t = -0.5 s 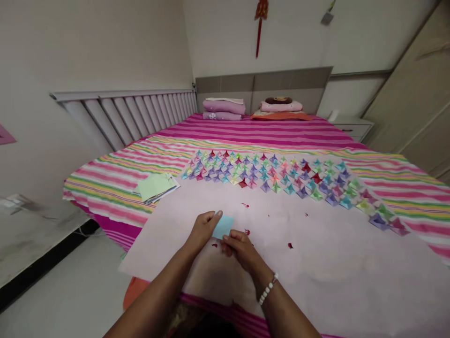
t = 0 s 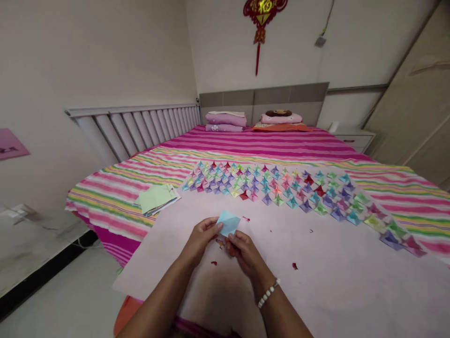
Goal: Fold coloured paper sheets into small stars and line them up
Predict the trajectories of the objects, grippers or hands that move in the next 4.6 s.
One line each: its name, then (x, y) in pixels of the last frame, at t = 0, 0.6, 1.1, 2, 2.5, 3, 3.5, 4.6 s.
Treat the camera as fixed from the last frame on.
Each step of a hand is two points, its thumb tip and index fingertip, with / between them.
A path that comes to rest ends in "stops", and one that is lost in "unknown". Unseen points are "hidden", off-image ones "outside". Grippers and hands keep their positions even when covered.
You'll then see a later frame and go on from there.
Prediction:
light blue origami paper: (228, 223) (226, 228) (225, 230) (225, 234) (224, 231) (226, 229) (226, 232) (239, 240)
left hand: (224, 222)/(224, 223) (230, 234)/(227, 235) (224, 233)/(222, 217) (226, 232)/(227, 231) (219, 239)/(230, 234) (227, 229)/(222, 223) (222, 225)/(224, 238) (233, 240)/(230, 241)
right hand: (228, 233)/(227, 242) (228, 234)/(228, 236) (228, 234)/(230, 236) (226, 235)/(226, 241) (235, 227)/(231, 240) (229, 233)/(229, 236) (229, 235)/(234, 240) (236, 238)/(230, 229)

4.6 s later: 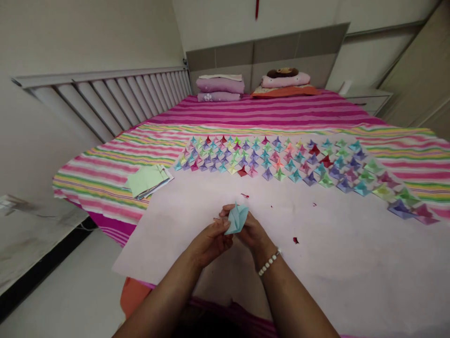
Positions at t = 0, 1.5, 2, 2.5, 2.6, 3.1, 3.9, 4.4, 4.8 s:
light blue origami paper: (236, 220) (222, 221) (224, 221) (221, 222) (221, 222) (221, 222) (219, 223) (220, 219) (219, 224)
left hand: (230, 220)/(227, 221) (226, 231)/(224, 213) (213, 224)/(207, 227) (209, 233)/(214, 233) (212, 235)/(215, 238) (218, 234)/(218, 215) (219, 227)/(219, 215) (213, 228)/(216, 214) (210, 224)/(216, 218)
right hand: (233, 218)/(226, 209) (228, 220)/(229, 215) (228, 221)/(230, 216) (228, 221)/(231, 216) (228, 221)/(231, 216) (227, 221)/(230, 217) (226, 219)/(227, 215) (228, 220)/(230, 215) (227, 221)/(230, 218)

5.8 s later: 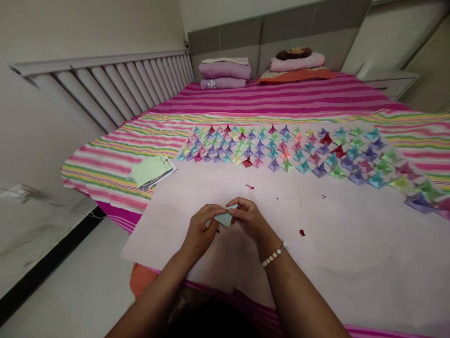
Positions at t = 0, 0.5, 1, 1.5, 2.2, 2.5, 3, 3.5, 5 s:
light blue origami paper: (225, 218) (223, 215) (222, 215) (221, 207) (225, 210) (228, 212) (229, 211) (230, 202) (227, 198)
left hand: (215, 220)/(228, 212) (225, 213)/(223, 210) (224, 210)/(221, 212) (227, 213)/(225, 207) (221, 209)/(221, 208) (223, 212)/(221, 211) (224, 210)/(220, 209) (233, 207)/(230, 196) (227, 202)/(227, 210)
right hand: (230, 210)/(228, 206) (228, 212)/(230, 210) (227, 212)/(231, 214) (231, 205)/(230, 207) (233, 200)/(230, 208) (231, 203)/(231, 211) (227, 209)/(226, 207) (232, 204)/(233, 204) (232, 204)/(234, 204)

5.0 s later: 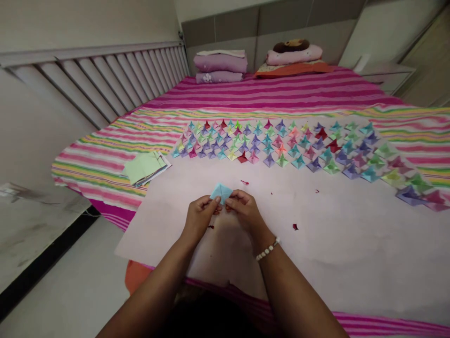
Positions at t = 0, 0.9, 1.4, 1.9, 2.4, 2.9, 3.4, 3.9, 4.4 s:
left hand: (221, 198)/(221, 206) (218, 189)/(215, 203) (221, 196)/(219, 203) (222, 201)/(214, 194) (222, 202)/(221, 198) (222, 204)/(219, 200) (218, 204)/(219, 201) (222, 205)/(219, 204) (223, 202)/(219, 209)
right hand: (226, 200)/(229, 200) (217, 209)/(219, 216) (219, 206)/(221, 212) (222, 204)/(227, 208) (222, 204)/(224, 200) (224, 203)/(225, 199) (227, 205)/(226, 201) (226, 203)/(226, 200) (223, 204)/(228, 206)

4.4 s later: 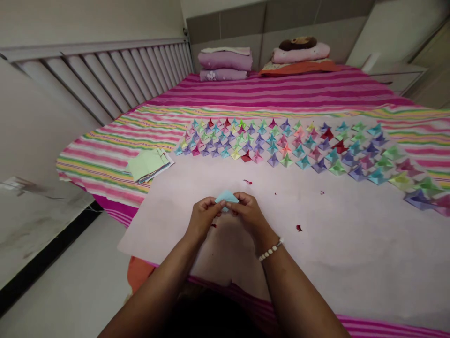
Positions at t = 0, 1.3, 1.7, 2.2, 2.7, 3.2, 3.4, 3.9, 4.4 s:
left hand: (226, 201)/(221, 208) (229, 207)/(231, 211) (222, 201)/(224, 196) (224, 201)/(223, 200) (220, 200)/(222, 202) (228, 205)/(222, 199) (225, 201)/(224, 205) stops

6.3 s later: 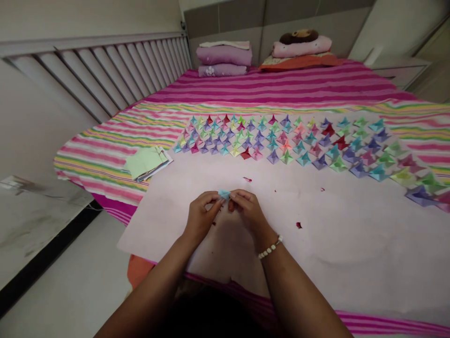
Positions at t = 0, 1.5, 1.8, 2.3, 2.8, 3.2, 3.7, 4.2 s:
right hand: (230, 194)/(228, 200) (225, 202)/(227, 195) (227, 201)/(228, 193) (226, 203)/(229, 197) (225, 203)/(227, 200) (228, 202)/(228, 200) (229, 203)/(228, 201) (225, 201)/(227, 202)

